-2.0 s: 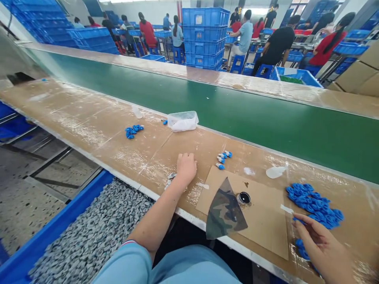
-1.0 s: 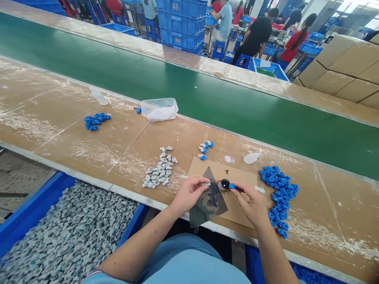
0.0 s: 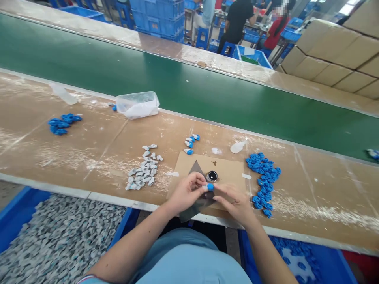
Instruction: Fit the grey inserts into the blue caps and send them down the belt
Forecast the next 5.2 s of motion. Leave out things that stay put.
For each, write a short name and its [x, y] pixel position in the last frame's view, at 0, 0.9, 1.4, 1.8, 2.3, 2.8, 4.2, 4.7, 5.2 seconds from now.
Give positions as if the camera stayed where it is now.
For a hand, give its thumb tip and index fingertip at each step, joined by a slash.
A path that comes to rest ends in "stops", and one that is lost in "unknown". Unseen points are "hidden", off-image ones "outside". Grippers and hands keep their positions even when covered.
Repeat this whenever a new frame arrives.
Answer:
blue cap: [210, 187] [198, 153] stops
grey insert: [205, 188] [194, 154] stops
blue cap: hidden [243, 184] [223, 181] [219, 178] [216, 184] [213, 191] [182, 151] stops
grey insert: hidden hidden [180, 167] [200, 185] [206, 186] [208, 191] [178, 149] stops
blue cap: hidden hidden hidden hidden hidden hidden [228, 181] [218, 178] [213, 187]
grey insert: hidden hidden hidden hidden hidden hidden [182, 167] [202, 186] [207, 187]
left hand: [208, 187]/[204, 182] [163, 159]/[163, 160] [180, 169]/[183, 168] [201, 186]/[203, 184] [208, 189]/[206, 183] [212, 193]/[209, 187] [181, 167]/[184, 166] [206, 188]/[204, 184] [210, 190]/[207, 182]
right hand: [219, 195]/[215, 190] [240, 186]/[239, 181] [224, 184]/[220, 177] [221, 181]/[216, 177] [219, 187]/[215, 182] [214, 194]/[210, 190] [227, 183]/[223, 178] [220, 180]/[217, 177] [216, 189]/[213, 186]

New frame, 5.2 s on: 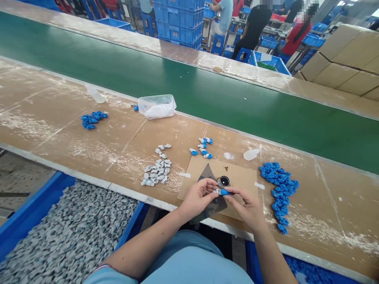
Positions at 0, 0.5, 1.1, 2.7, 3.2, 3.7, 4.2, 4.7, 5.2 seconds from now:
bunch of assembled blue and grey pieces: [204, 146] [204, 146] [204, 146] [219, 131] [227, 111] [273, 130] stops
blue cap: [224, 192] [224, 198] [224, 206] hidden hidden hidden hidden hidden hidden
grey insert: [218, 192] [219, 198] [220, 205] hidden hidden hidden hidden hidden hidden
blue cap: hidden hidden hidden hidden hidden [252, 199] [232, 183] [231, 183] [223, 194]
grey insert: hidden hidden hidden hidden hidden hidden [204, 181] [214, 190] [218, 195]
left hand: [220, 195]/[218, 187] [224, 201]/[219, 195] [227, 210]/[220, 200] [221, 138]/[212, 126] [225, 118]/[219, 108] [168, 148]/[170, 148] [207, 183]/[208, 180] [217, 194]/[216, 188] [223, 199]/[220, 190]
right hand: [227, 195]/[224, 191] [225, 202]/[223, 201] [225, 209]/[224, 205] unknown

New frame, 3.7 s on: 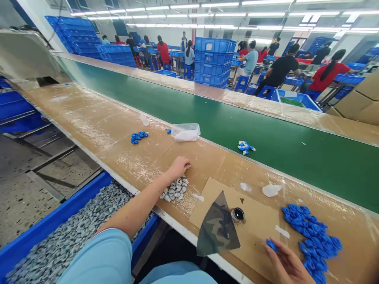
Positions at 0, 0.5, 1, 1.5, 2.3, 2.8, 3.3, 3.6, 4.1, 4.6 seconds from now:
blue cap: [271, 245] [247, 217] [245, 216] [235, 227] [220, 177] [217, 170] stops
grey insert: hidden [216, 206] [226, 220] [229, 227] [216, 177] [214, 171] stops
blue cap: hidden hidden hidden hidden hidden hidden hidden hidden [266, 230] [246, 217]
left hand: [187, 167]/[189, 168] [219, 210]/[221, 208] [229, 226]/[228, 220] [235, 233]/[233, 222] [218, 179]/[217, 175] [213, 174]/[213, 169] [203, 186]/[203, 177] [174, 177]/[174, 175] [189, 182]/[190, 181] [217, 210]/[219, 208]
right hand: [265, 249]/[266, 239] [249, 221]/[244, 214] [248, 221]/[243, 214] [238, 233]/[233, 225] [303, 213]/[305, 209] [275, 212]/[279, 210] [275, 242]/[274, 235] [280, 238]/[280, 226] [261, 234]/[261, 225] [250, 222]/[243, 214]

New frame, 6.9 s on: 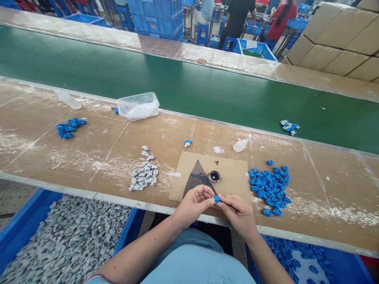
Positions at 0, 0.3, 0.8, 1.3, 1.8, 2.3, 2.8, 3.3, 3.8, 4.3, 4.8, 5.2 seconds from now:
blue cap: [217, 199] [203, 171] [194, 143] [194, 143] [194, 143] [194, 143] [194, 143] [194, 143] hidden hidden hidden hidden
grey insert: [213, 200] [198, 172] [193, 139] [193, 139] [193, 139] [193, 139] [193, 139] [193, 139] hidden hidden hidden hidden
blue cap: hidden hidden [261, 191] [233, 187] [221, 177] [220, 177] [212, 190] [214, 188] [191, 146] [191, 146] hidden hidden
grey insert: hidden hidden hidden [150, 145] [201, 185] [202, 184] [207, 191] [209, 188] [186, 148] [186, 148] hidden hidden
blue cap: hidden hidden hidden hidden hidden hidden hidden hidden [248, 186] [242, 184] [229, 183] [229, 182]
grey insert: hidden hidden hidden hidden [151, 157] [151, 157] [151, 157] [151, 157] [151, 157] [152, 151] [197, 181] [200, 182]
left hand: [220, 200]/[214, 196] [201, 173]/[197, 170] [164, 147]/[167, 141] [157, 145]/[156, 145] [206, 187]/[205, 183] [206, 187]/[204, 180] [212, 194]/[209, 186] [212, 189]/[208, 183] [178, 155]/[181, 147] [153, 154]/[157, 152] [204, 185]/[201, 180] [205, 183]/[203, 180]
right hand: [219, 203]/[214, 198] [253, 191]/[250, 188] [262, 194]/[259, 188] [230, 187]/[231, 185] [222, 180]/[219, 175] [223, 180]/[219, 176] [215, 193]/[210, 189] [225, 195]/[220, 190] [244, 188]/[243, 181] [240, 182]/[240, 180] [228, 184]/[227, 183] [229, 186]/[227, 180]

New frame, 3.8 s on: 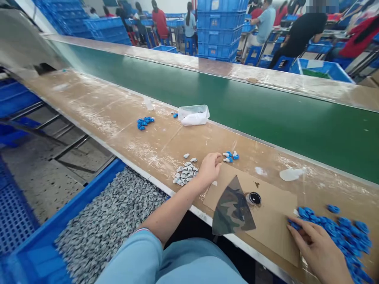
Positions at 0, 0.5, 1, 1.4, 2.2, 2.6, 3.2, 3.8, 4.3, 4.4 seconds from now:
blue cap: [294, 226] [287, 220] [270, 212] [272, 212] [261, 201] [263, 203] [250, 216] [249, 208] [224, 159] [224, 159]
grey insert: [194, 159] [196, 154] [235, 196] [239, 198] [240, 202] [242, 203] [245, 216] [244, 205] [221, 157] [221, 157]
left hand: [217, 164]/[221, 158] [196, 157]/[199, 156] [242, 203]/[238, 197] [244, 202]/[240, 197] [245, 205]/[241, 201] [245, 208]/[242, 201] [245, 220]/[249, 215] [246, 208]/[244, 205] [219, 164]/[221, 157] [210, 163]/[212, 156]
right hand: [290, 226]/[285, 217] [284, 216]/[283, 214] [269, 213]/[266, 211] [270, 215]/[268, 208] [264, 205]/[259, 199] [264, 208]/[261, 203] [253, 223]/[250, 219] [268, 225]/[261, 219] [310, 240]/[304, 237] [307, 239]/[304, 239]

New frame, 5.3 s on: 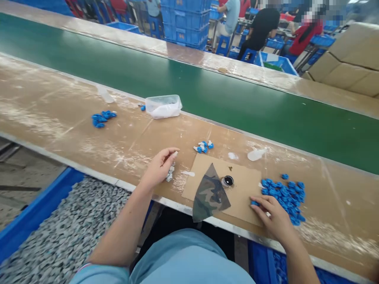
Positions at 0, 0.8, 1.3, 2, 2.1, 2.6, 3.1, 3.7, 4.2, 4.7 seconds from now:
blue cap: [255, 204] [234, 183] [232, 189] [226, 199] [224, 198] [214, 169] [224, 200] [218, 187] [200, 149] hidden
grey insert: [176, 153] [214, 186] [218, 188] [221, 199] [221, 197] [210, 171] [221, 199] [215, 187] [197, 151] hidden
left hand: [176, 156]/[178, 152] [219, 190]/[213, 186] [221, 193]/[217, 187] [224, 202]/[222, 192] [225, 200]/[221, 190] [214, 171]/[208, 165] [227, 200]/[218, 192] [218, 188]/[211, 180] [196, 155]/[199, 149] [174, 163]/[177, 164]
right hand: [254, 205]/[251, 201] [236, 185]/[232, 182] [234, 192]/[230, 188] [226, 202]/[222, 197] [229, 204]/[223, 197] [266, 196]/[262, 190] [223, 204]/[219, 189] [238, 201]/[236, 189] [264, 193]/[260, 186] [255, 192]/[254, 184]

